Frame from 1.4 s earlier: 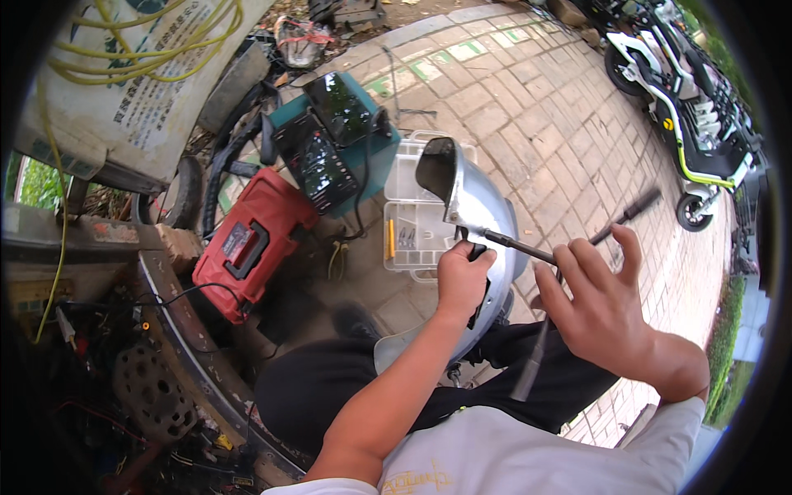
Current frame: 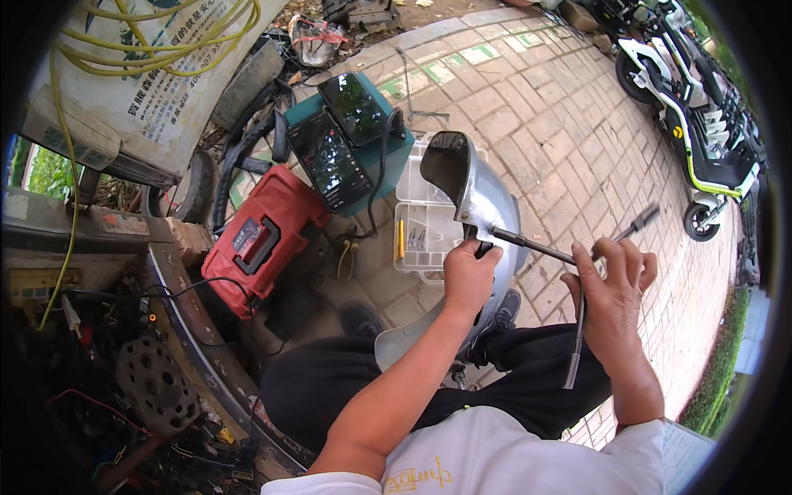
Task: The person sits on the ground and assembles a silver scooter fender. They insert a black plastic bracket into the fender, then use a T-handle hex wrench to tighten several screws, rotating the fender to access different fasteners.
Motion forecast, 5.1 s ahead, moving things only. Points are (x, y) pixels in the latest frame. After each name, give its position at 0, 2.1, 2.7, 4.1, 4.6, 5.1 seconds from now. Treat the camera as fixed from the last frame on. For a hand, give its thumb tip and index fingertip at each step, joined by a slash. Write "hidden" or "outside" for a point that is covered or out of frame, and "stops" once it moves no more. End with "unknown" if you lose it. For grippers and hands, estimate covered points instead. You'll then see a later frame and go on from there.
silver scooter fender: (491, 225) (599, 278) (515, 239) (501, 228) (508, 234) (493, 230)
three-way socket wrench: (585, 264) hidden (630, 320) (590, 288) (586, 273) (578, 293)
left hand: (498, 252)/(496, 249) (565, 332)/(581, 307) (521, 273)/(520, 256) (509, 260)/(503, 253) (513, 258)/(511, 251) (499, 254)/(497, 249)
right hand: (575, 278)/(580, 245) (573, 296)/(586, 265) (594, 333)/(584, 300) (597, 262)/(562, 266) (568, 274)/(580, 231) (571, 299)/(562, 271)

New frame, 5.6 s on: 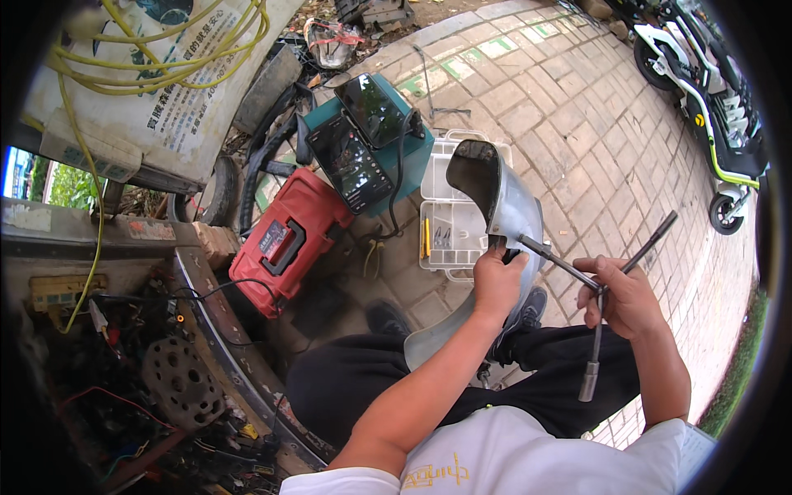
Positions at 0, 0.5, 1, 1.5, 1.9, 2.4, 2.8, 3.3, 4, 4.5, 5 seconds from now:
silver scooter fender: (517, 225) (516, 230) (521, 229) (525, 225) (541, 234) (548, 232) (556, 235) (557, 238) (558, 241) (549, 238) (531, 243)
three-way socket wrench: (601, 288) (607, 260) (584, 291) (583, 282) stops
left hand: (522, 256)/(520, 251) (514, 253)/(510, 238) (521, 261)/(518, 247) (529, 257)/(525, 245) (531, 249)/(528, 236) (535, 247)/(535, 235) (552, 290)/(548, 249) (536, 277)/(534, 245) (532, 270)/(534, 249) (538, 251)/(538, 252) (516, 261)/(514, 256)
right hand: (601, 254)/(578, 267) (592, 251)/(582, 262) (590, 283)/(576, 286) (581, 256)/(570, 263) (599, 250)/(569, 239) (592, 246)/(565, 239) (599, 240)/(575, 234) (597, 232)/(576, 231) (597, 227)/(578, 228) (594, 233)/(572, 230) (586, 236)/(565, 236)

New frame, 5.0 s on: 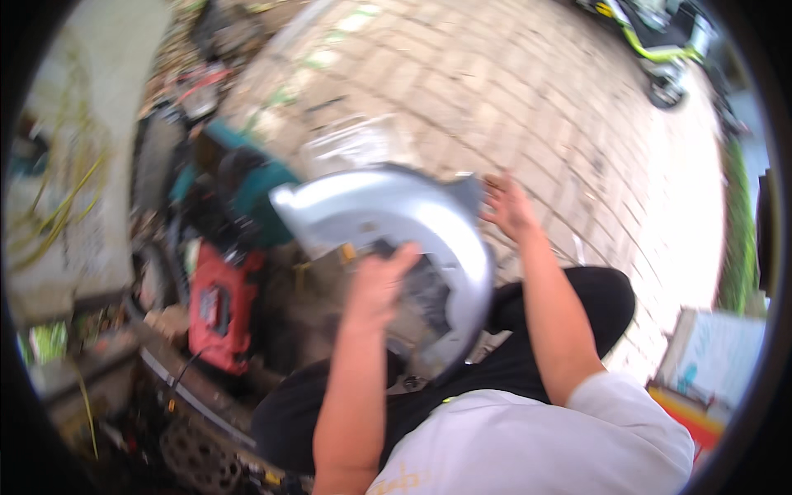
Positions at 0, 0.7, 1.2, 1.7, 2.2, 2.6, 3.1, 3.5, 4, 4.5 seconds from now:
silver scooter fender: (427, 220) (401, 238) (408, 207) (429, 192) (410, 197) stops
small metal screw: hidden (473, 208) (494, 190) (508, 228) (472, 250) (452, 254) (451, 253) (454, 246) (453, 244) (457, 249)
left hand: (414, 247)/(415, 239) (389, 259)/(383, 251) (425, 241)/(427, 240) (440, 222)/(449, 219) (414, 227)/(421, 223) (402, 233)/(405, 226) (417, 236)/(421, 228) (423, 227)/(429, 229) stops
right hand: (506, 176)/(484, 183) (475, 212)/(479, 210) (488, 191)/(490, 190) (511, 236)/(512, 225) (478, 260)/(473, 249) (461, 265)/(460, 252) (463, 267)/(458, 255) (463, 255)/(464, 246) stops

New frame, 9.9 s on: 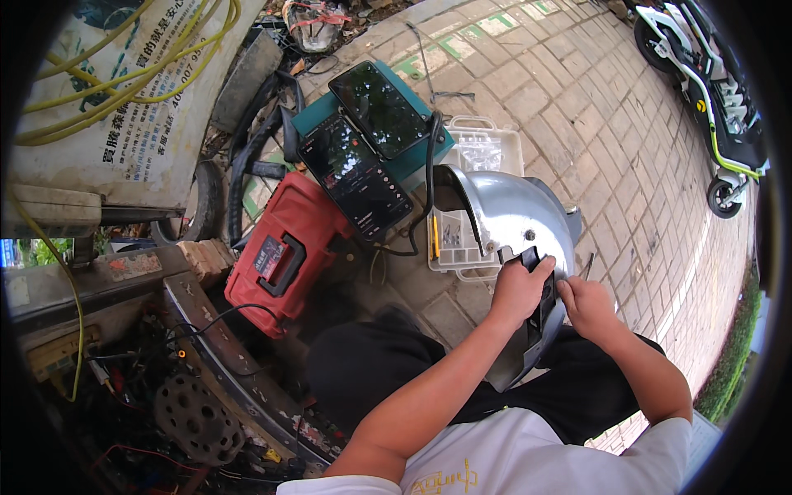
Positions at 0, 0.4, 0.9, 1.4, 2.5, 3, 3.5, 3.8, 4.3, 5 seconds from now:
silver scooter fender: (542, 230) (542, 231) (544, 231) (542, 232) (530, 256) (545, 231) (565, 232) (565, 248) (563, 247) (557, 227)
three-way socket wrench: (588, 266) (588, 266) (588, 266) (588, 266) (575, 297) (673, 288) (670, 325) (651, 365) (637, 349) (632, 335)
small metal screw: hidden hidden (560, 289) (559, 288) (533, 291) (557, 280) (575, 280) (571, 291) (569, 290) hidden
left hand: (550, 259)/(543, 263) (549, 259)/(542, 264) (552, 258)/(546, 269) (550, 263)/(545, 264) (518, 269)/(510, 263) (543, 259)/(540, 253) (566, 265)/(560, 263) (563, 271)/(559, 267) (560, 272)/(554, 261) (564, 267)/(558, 268)
right hand: (559, 289)/(570, 295) (556, 292)/(569, 297) (561, 292)/(574, 291) (568, 290)/(585, 288) (561, 298)/(561, 303) (667, 291)/(664, 281) (663, 318)/(663, 306) (637, 359)/(641, 345) (625, 355)/(624, 336) (625, 343)/(622, 325)

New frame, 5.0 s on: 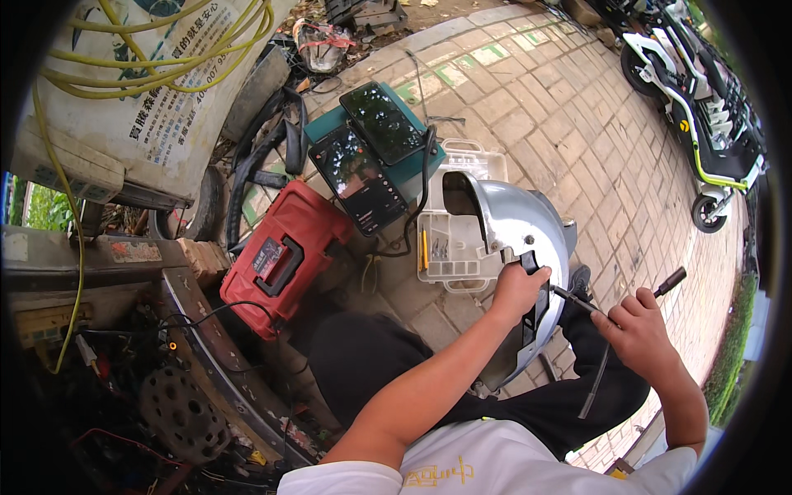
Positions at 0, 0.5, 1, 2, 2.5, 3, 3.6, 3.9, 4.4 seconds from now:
silver scooter fender: (538, 235) (531, 229) (536, 232) (530, 230) (528, 230) (524, 231) (520, 230) (524, 228) (531, 236)
three-way socket wrench: (613, 322) (613, 306) (607, 293) (598, 315) (612, 287) (598, 307) (596, 312) (573, 341) (599, 317)
left hand: (546, 272)/(540, 274) (542, 261)/(533, 267) (543, 261)/(540, 262) (535, 263)/(527, 266) (534, 258)/(531, 258) (532, 258)/(523, 263) (530, 259)/(513, 258) (533, 257)/(523, 258) (539, 267)/(524, 265)
right hand: (608, 334)/(603, 316) (622, 297)/(599, 290) (605, 297)/(620, 278) (600, 305)/(587, 304) (614, 299)/(614, 279) (588, 325)/(587, 308) (597, 284)/(577, 294) (571, 329)/(561, 313) (592, 322)/(582, 303)

